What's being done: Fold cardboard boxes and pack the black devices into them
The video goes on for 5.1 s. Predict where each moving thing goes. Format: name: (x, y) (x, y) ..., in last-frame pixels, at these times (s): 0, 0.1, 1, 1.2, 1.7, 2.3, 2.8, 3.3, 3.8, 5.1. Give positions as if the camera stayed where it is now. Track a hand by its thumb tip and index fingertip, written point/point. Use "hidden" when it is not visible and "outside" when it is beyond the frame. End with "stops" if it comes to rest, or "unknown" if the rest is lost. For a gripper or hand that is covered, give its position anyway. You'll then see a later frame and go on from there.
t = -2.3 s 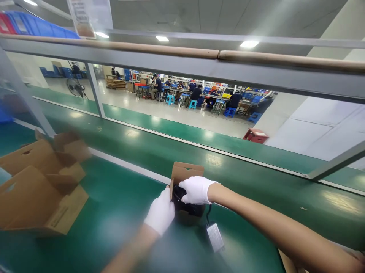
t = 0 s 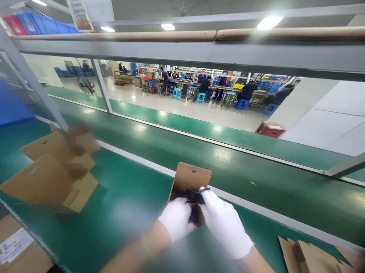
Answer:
black pump device with cable: (194, 202) (191, 201) (183, 201) (188, 190) (191, 159) (173, 150) stops
brown cardboard box: (188, 191) (189, 192) (191, 189) (203, 178) (210, 158) (156, 136) stops
brown cardboard box: hidden hidden hidden hidden outside outside outside (234, 215) (226, 209) (241, 229)
left hand: (198, 223)/(194, 213) (197, 224)/(194, 209) (178, 219)/(179, 183) (189, 206)/(186, 177) (197, 169)/(180, 157) (215, 188)/(205, 169) outside/(245, 206) (229, 196)/(227, 177) (230, 205)/(220, 180) (250, 250)/(234, 185)
right hand: (204, 202)/(197, 194) (203, 200)/(195, 195) (191, 206)/(186, 198) (205, 222)/(196, 215) outside outside (350, 216)/(364, 227) (293, 204)/(276, 190) (245, 226)/(245, 206) (280, 212)/(253, 192)

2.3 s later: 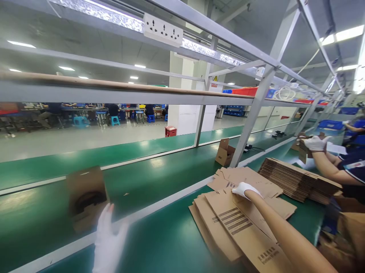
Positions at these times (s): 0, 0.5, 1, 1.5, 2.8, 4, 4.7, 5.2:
brown cardboard box: (242, 227) (205, 220) (146, 229) (141, 229) (152, 238) outside outside outside
left hand: (126, 217)/(112, 204) (171, 258)/(150, 213) (110, 232)/(123, 202) (118, 238)/(121, 208) outside/(121, 210) outside outside (98, 272)/(102, 244)
right hand: (233, 189)/(239, 190) (188, 173)/(194, 174) (164, 189)/(159, 183) (148, 237)/(144, 216) (155, 204)/(143, 200) outside/(152, 272) outside (156, 261)/(141, 238)

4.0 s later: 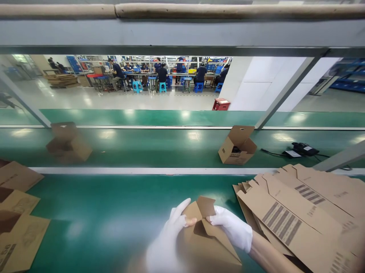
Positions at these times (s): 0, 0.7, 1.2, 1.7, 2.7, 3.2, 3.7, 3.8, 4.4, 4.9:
brown cardboard box: (206, 239) (206, 250) (180, 223) (179, 199) (152, 176) stops
black pump device with cable: (305, 149) (305, 149) (305, 149) (305, 149) (259, 148) (239, 152) (200, 159) (189, 170) (134, 209) (137, 230)
left hand: outside/(199, 224) outside/(196, 230) (164, 194)/(164, 179) (166, 201)/(167, 178) unknown
right hand: (209, 221)/(199, 215) (208, 246)/(198, 223) (208, 211)/(196, 190) (204, 203)/(194, 202) (259, 155)/(265, 152) unknown

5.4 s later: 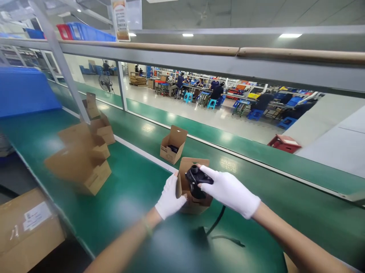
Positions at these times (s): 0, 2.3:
brown cardboard box: (194, 187) (200, 200)
black pump device with cable: (197, 180) (206, 213)
left hand: (184, 194)/(176, 173) (204, 242)/(200, 216)
right hand: (203, 185)/(197, 169) (248, 212)/(232, 211)

